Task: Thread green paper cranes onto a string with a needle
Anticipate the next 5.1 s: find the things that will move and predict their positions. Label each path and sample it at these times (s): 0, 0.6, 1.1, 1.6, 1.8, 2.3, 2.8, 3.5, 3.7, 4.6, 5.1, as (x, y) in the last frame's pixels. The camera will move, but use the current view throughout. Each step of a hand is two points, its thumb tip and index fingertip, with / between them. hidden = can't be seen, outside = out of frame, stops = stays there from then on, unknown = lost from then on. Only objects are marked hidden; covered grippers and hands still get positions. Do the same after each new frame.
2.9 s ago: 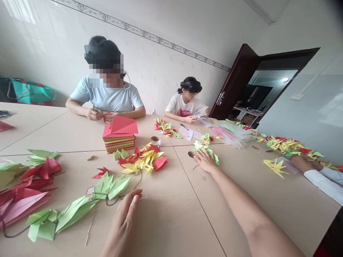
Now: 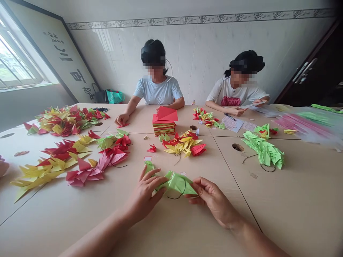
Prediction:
string of green paper cranes: (171, 181) (174, 182) (176, 181) (171, 181) (176, 178) (183, 177) (183, 174) (191, 192) (190, 189) (178, 189) (179, 189)
left hand: (163, 188)/(168, 182) (167, 190)/(171, 191) (159, 183)/(165, 177) (155, 179)/(160, 175) (154, 178)/(158, 174) (148, 176)/(153, 167) (148, 175)/(152, 163) (160, 196)/(160, 201) (158, 192)/(162, 191) (150, 173)/(152, 172) (155, 149)/(154, 144)
right hand: (191, 183)/(190, 190) (197, 179)/(196, 186) (204, 175)/(200, 170) (199, 182)/(199, 185) (206, 174)/(206, 180) (214, 167)/(215, 171) (218, 168)/(218, 173) (224, 165)/(224, 170) (221, 167)/(221, 172) (214, 170)/(213, 174) (218, 166)/(215, 169)

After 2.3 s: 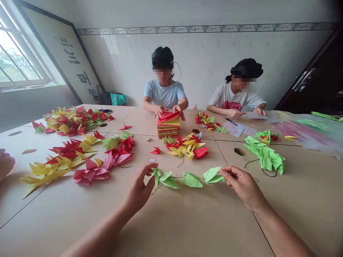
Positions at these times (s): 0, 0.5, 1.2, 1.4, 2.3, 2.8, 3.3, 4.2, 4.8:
string of green paper cranes: (188, 178) (187, 175) (195, 193) (194, 191) (182, 190) (183, 190) (184, 191) (176, 202) (176, 202)
string of green paper cranes: (115, 141) (115, 141) (115, 141) (115, 141) (115, 141) (115, 141) (121, 137) (172, 157) (200, 187)
left hand: (154, 176)/(158, 167) (153, 176)/(157, 164) (165, 196)/(165, 201) (163, 192)/(166, 192) (154, 173)/(156, 173) (159, 151)/(158, 146) (125, 133)/(124, 131) (172, 159)/(171, 153) (169, 179)/(173, 165)
right hand: (218, 170)/(218, 174) (221, 171)/(221, 176) (226, 168)/(226, 173) (224, 170)/(224, 175) (217, 172)/(216, 177) (221, 169)/(218, 172) (222, 167)/(220, 170) (229, 166)/(228, 156) (215, 191)/(207, 183)

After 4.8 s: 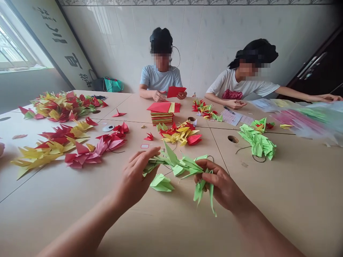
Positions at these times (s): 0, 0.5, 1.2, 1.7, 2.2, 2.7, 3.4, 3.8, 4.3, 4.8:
string of green paper cranes: (163, 183) (163, 183) (163, 183) (163, 183) (163, 183) (163, 183) (178, 168) (171, 168) (171, 167) (174, 166)
string of green paper cranes: (185, 168) (181, 162) (179, 160) (185, 180) (181, 207) (182, 204) (187, 202) (189, 200) (191, 201) (189, 196)
left hand: (156, 162)/(160, 149) (158, 163)/(158, 152) (157, 162)/(158, 152) (161, 186)/(166, 183) (161, 206)/(169, 197) (164, 197)/(169, 203) (154, 181)/(160, 170) (153, 162)/(154, 158) (154, 159)/(152, 155) (151, 155)/(150, 151)
right hand: (200, 173)/(194, 166) (221, 154)/(207, 157) (213, 160)/(211, 152) (226, 178)/(228, 182) (214, 208)/(205, 193) (204, 198)/(195, 195) unknown

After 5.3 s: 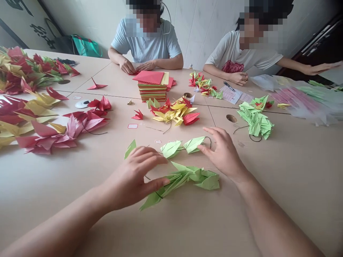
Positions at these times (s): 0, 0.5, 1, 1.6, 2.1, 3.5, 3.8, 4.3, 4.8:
string of green paper cranes: (170, 149) (168, 150) (170, 140) (169, 145) (157, 151) (175, 140) (189, 133) stops
left hand: (166, 176)/(167, 162) (155, 162)/(157, 146) (139, 151)/(143, 147) (142, 158)/(151, 151) (145, 158)/(153, 150) (139, 153)/(147, 145) (134, 148)/(140, 144) (123, 155)/(126, 154) (118, 154)/(117, 153)
right hand: (199, 144)/(201, 131) (188, 156)/(184, 147) (223, 132)/(220, 132) (199, 139)/(200, 130) (162, 150)/(160, 145) (196, 140)/(193, 143) (223, 127)/(221, 129) (251, 122)/(251, 124) (249, 123)/(246, 126)

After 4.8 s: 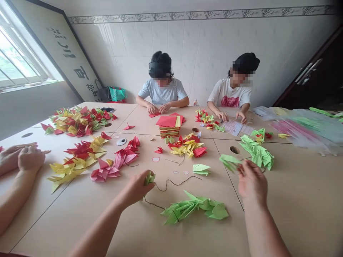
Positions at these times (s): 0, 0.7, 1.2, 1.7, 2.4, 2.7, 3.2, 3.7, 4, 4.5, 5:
string of green paper cranes: (201, 170) (184, 179) (192, 175) (241, 172) (270, 171) (211, 161) (219, 166) (224, 190) (220, 190) stops
string of green paper cranes: (194, 209) (194, 209) (194, 209) (194, 209) (194, 209) (194, 209) (194, 209) (194, 209) (194, 209) (209, 215) (193, 212)
single green paper crane: hidden hidden (178, 173) (157, 166) (151, 166) stops
left hand: (155, 182)/(153, 181) (177, 166)/(174, 172) (174, 167)/(170, 169) (154, 163)/(150, 165) (146, 163)/(144, 162) (183, 186)/(179, 165) (179, 184)/(179, 186) (161, 187)/(160, 183) (159, 183)/(156, 175) (181, 212)/(186, 205) (182, 205)/(184, 211)
right hand: (243, 161)/(243, 162) (190, 183)/(188, 185) (203, 177)/(205, 182) (246, 170)/(243, 170) (261, 172)/(258, 168) (221, 164)/(213, 162) (227, 171)/(225, 173) (227, 192)/(227, 196) (227, 192)/(225, 191) (223, 234)/(216, 207) (208, 226)/(204, 199)

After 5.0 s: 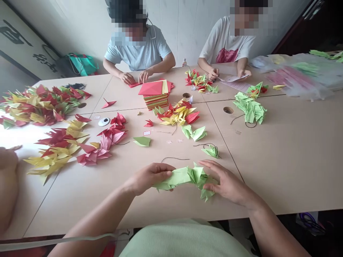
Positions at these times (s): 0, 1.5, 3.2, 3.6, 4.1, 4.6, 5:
string of green paper cranes: (186, 178) (239, 151) (342, 176) hidden hidden (277, 140) outside
left hand: (176, 173)/(179, 176) (135, 157)/(137, 155) (170, 157)/(174, 148) (187, 179)/(193, 151) (184, 167)/(183, 160) (148, 160)/(148, 157) (91, 143)/(81, 143)
right hand: (202, 183)/(197, 162) (248, 146)/(246, 143) unknown

